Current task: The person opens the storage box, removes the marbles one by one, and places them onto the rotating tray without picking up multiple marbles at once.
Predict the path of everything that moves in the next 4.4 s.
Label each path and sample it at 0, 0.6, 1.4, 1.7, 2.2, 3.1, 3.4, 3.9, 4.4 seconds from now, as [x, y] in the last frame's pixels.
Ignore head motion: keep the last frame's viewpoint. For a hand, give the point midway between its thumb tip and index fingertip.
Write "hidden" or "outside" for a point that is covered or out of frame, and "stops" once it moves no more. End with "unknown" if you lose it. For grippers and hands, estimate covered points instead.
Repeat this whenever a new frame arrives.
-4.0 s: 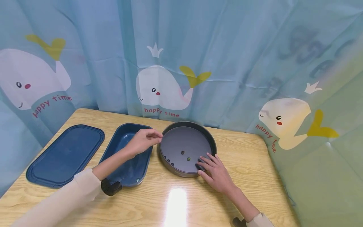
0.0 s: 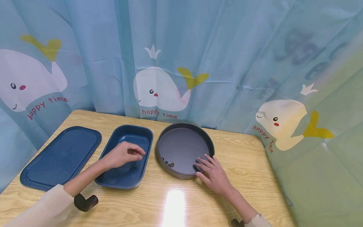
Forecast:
small glass marble: [143, 156] [157, 148] [177, 145] [179, 145] [181, 149] stops
left hand: [142, 157] [157, 149] [177, 146] [179, 146] [181, 148] [180, 150] [180, 150] [180, 149] [184, 145]

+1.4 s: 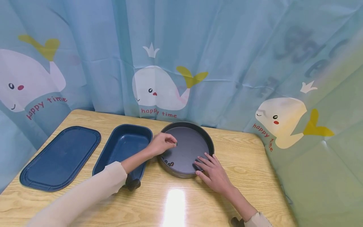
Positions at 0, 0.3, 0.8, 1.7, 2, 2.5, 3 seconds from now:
left hand: [176, 145] [178, 145] [180, 147] [180, 149] [180, 149] [180, 149] [184, 144]

